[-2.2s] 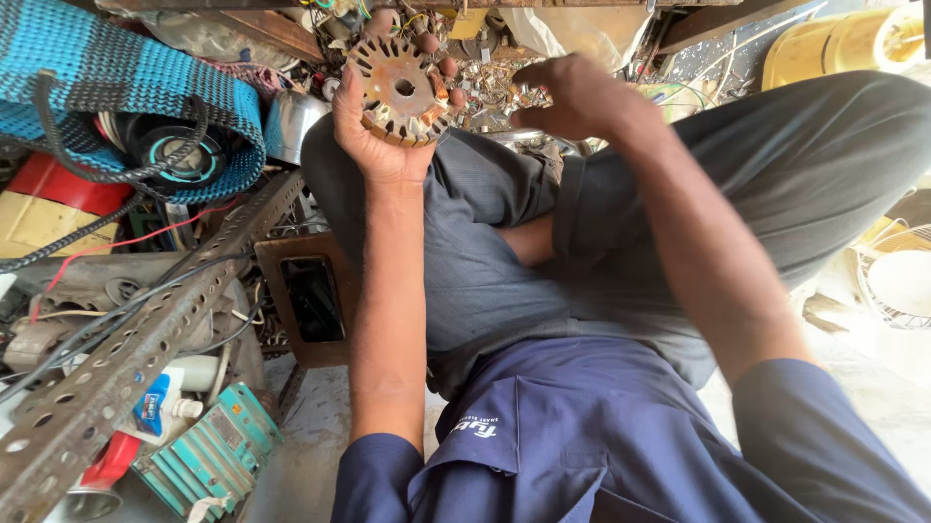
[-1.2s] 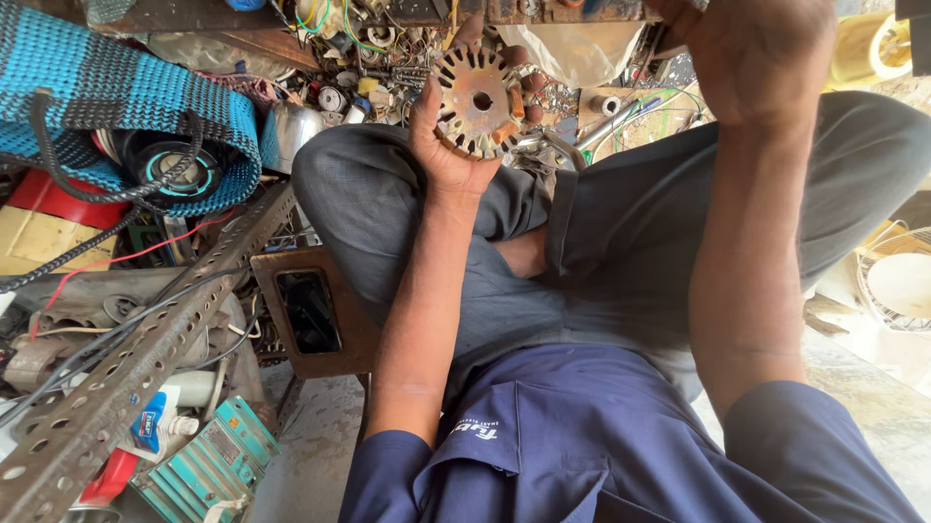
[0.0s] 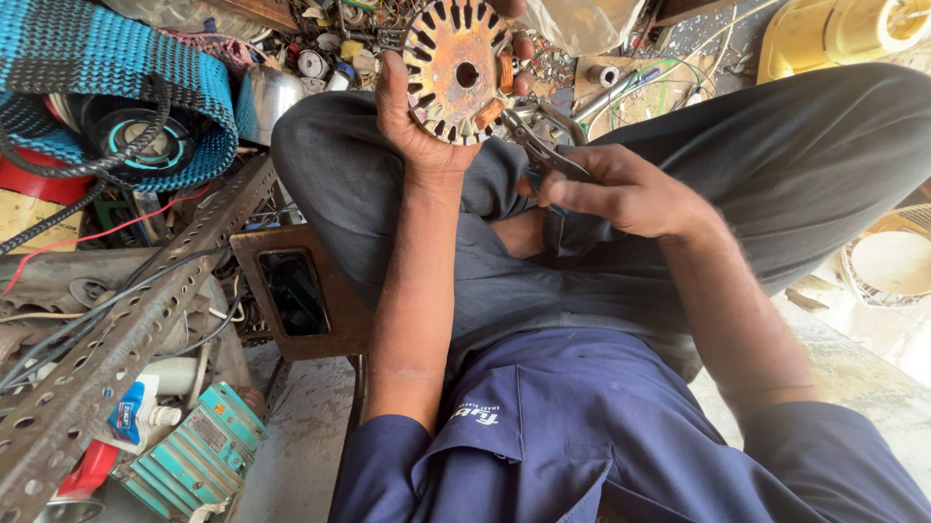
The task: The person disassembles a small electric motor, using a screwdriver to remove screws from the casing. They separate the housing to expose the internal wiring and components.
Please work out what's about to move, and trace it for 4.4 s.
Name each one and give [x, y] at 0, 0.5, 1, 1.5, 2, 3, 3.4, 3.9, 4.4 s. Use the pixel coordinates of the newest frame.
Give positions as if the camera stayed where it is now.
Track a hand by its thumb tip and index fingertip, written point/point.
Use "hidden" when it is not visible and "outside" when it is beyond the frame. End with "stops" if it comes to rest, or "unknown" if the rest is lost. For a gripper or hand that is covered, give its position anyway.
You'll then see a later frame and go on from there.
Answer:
round slotted motor stator: [460, 73] [470, 74] [478, 82] [476, 83] [475, 83] [483, 84] [484, 82] [475, 76] [503, 77]
blue-handled cutting pliers: [541, 153] [531, 169] [535, 169] [544, 157] [545, 156] [535, 147] [549, 143] [546, 125] [552, 133]
left hand: [379, 64]/[472, 1] [393, 62]/[487, 5] [415, 79]/[503, 10] [429, 89]/[505, 15] [418, 88]/[510, 7] [445, 89]/[491, 25] [427, 65]/[476, 30] [431, 60]/[466, 27] [464, 71]/[487, 42]
right hand: [554, 189]/[542, 198] [541, 192]/[523, 200] [560, 175]/[524, 190] [572, 154]/[535, 174] [547, 179]/[528, 165] [533, 172]/[543, 158] [542, 160]/[544, 158] [532, 141]/[559, 130] [558, 161]/[558, 147]

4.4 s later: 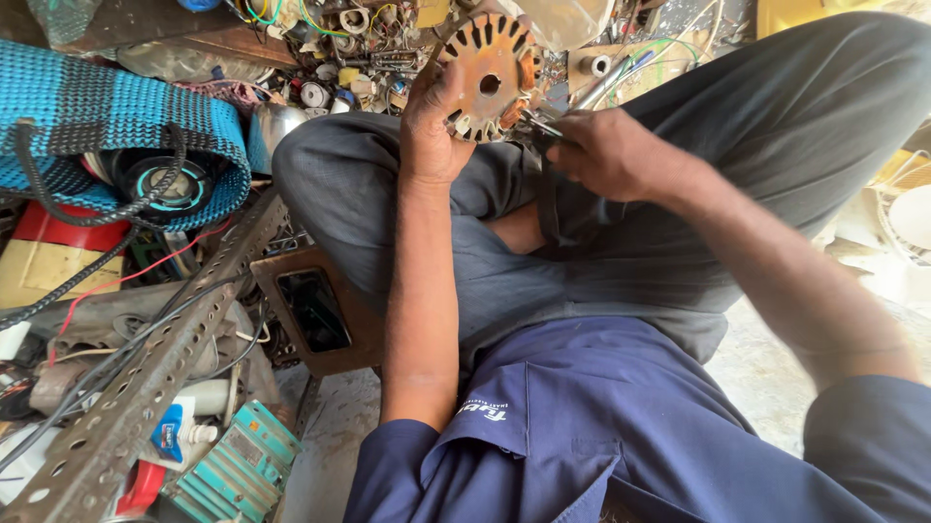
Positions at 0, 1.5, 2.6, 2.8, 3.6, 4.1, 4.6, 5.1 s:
round slotted motor stator: [487, 78] outside outside stops
blue-handled cutting pliers: [543, 125] outside outside stops
red and black mixer grinder base with cord: [166, 182] [166, 182] [166, 182] [166, 182] [152, 198] [149, 199] [144, 188] [96, 224]
left hand: [446, 76]/[465, 47] outside [150, 219]/[149, 219] [145, 190]/[149, 198] [129, 174]/[102, 181] [126, 177]/[110, 181] [103, 194]/[88, 199] [22, 224]/outside
right hand: [549, 149]/[548, 136] outside outside [533, 56]/[535, 30] [517, 82]/[517, 63] [512, 87]/[511, 67] [504, 99]/[498, 78] [496, 162]/[484, 135]

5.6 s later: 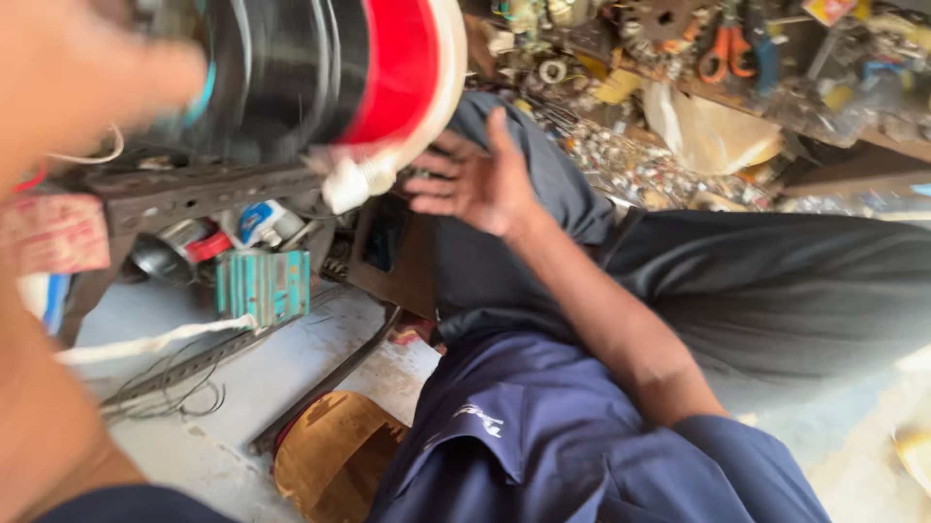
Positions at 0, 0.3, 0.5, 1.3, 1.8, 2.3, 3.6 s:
red and black mixer grinder base with cord: [327, 76] [531, 228] [606, 225] [618, 288] [591, 261] stops
left hand: [156, 155]/[155, 92] [310, 242]/[325, 173] [481, 218]/[489, 194] [536, 209]/[550, 187] [579, 222]/[618, 169] [557, 201]/[588, 161] [544, 207]/[575, 145]
right hand: [493, 105]/[419, 123] [619, 171]/[559, 165] [774, 235]/[726, 209] [691, 288]/[737, 240] [641, 284]/[694, 208] [639, 286]/[707, 194] [683, 224]/[701, 211]

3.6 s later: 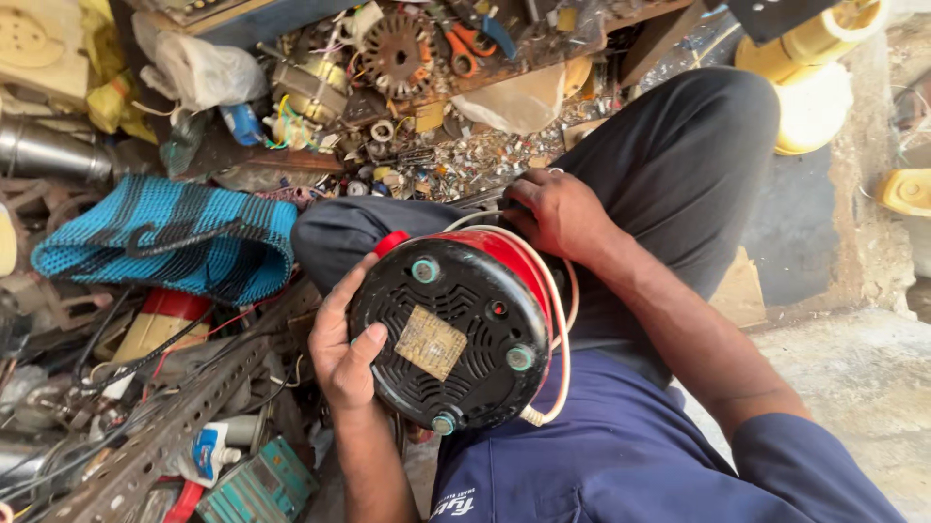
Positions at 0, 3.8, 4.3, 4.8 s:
red and black mixer grinder base with cord: [451, 328] [464, 264] [495, 268] [521, 271]
left hand: [376, 330]/[359, 270] [421, 235]/[397, 192] [440, 246]/[409, 208] [446, 273]/[408, 236]
right hand: [507, 216]/[508, 196] [806, 74]/[826, 63] [651, 114]/[663, 101] [641, 85]/[646, 70]

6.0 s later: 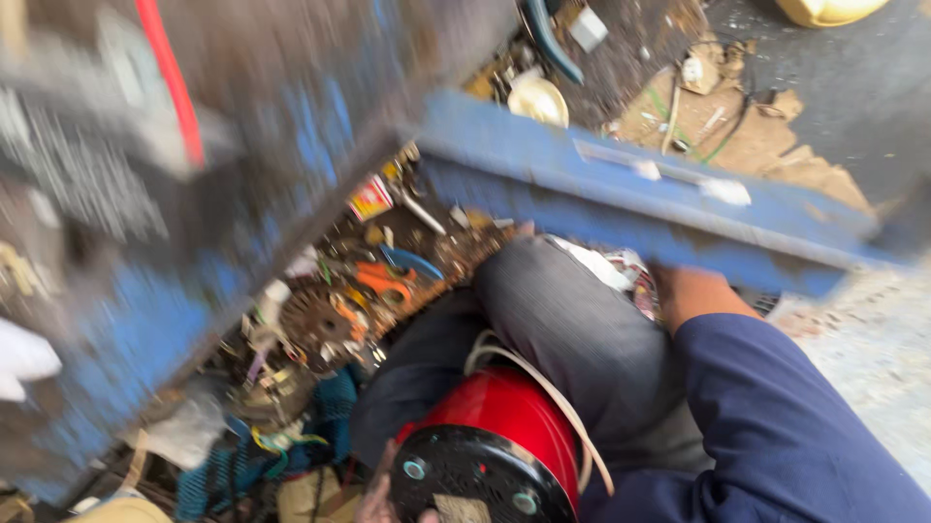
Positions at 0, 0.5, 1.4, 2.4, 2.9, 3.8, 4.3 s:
red and black mixer grinder base with cord: [487, 456] [502, 456] outside outside outside outside outside
green-handled screwdriver: hidden hidden [684, 432] [551, 472] [564, 491] outside outside
left hand: [414, 499]/[369, 475] [450, 506]/[408, 480] outside outside outside outside/[398, 522] outside
right hand: [581, 185]/[576, 163] [564, 161]/[562, 145] outside outside outside outside outside

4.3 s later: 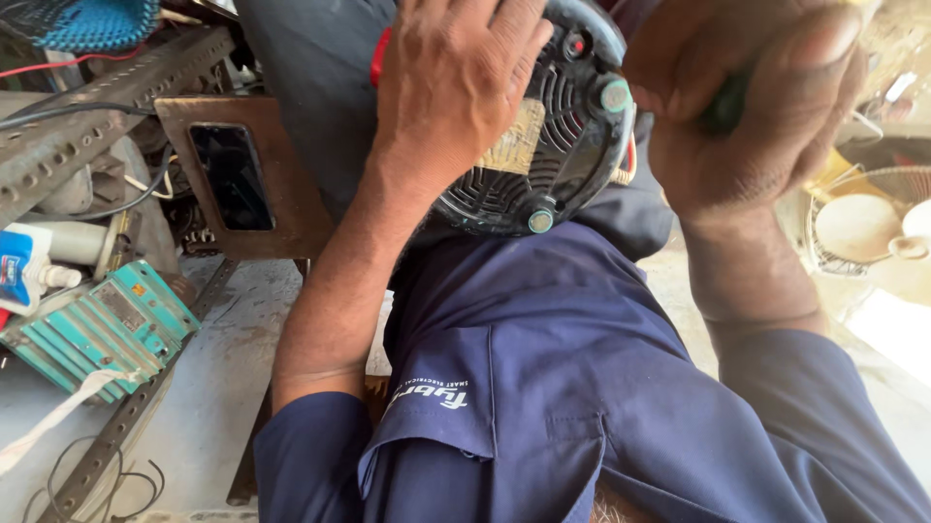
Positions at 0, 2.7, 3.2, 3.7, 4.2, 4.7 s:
red and black mixer grinder base with cord: [516, 123] [514, 114] [528, 110] [524, 111] [546, 130] [562, 91]
green-handled screwdriver: [722, 102] [715, 105] [686, 60] [650, 5] [374, 79] [305, 163]
left hand: [541, 27]/outside [483, 34]/[466, 8] [488, 41]/[470, 27] [483, 46]/outside [486, 77]/[481, 56] [422, 80]/[407, 67]
right hand: [812, 77]/[680, 133] [682, 42]/[660, 37] [600, 97]/[599, 65] [522, 82]/[525, 44] [493, 38]/outside [562, 54]/outside

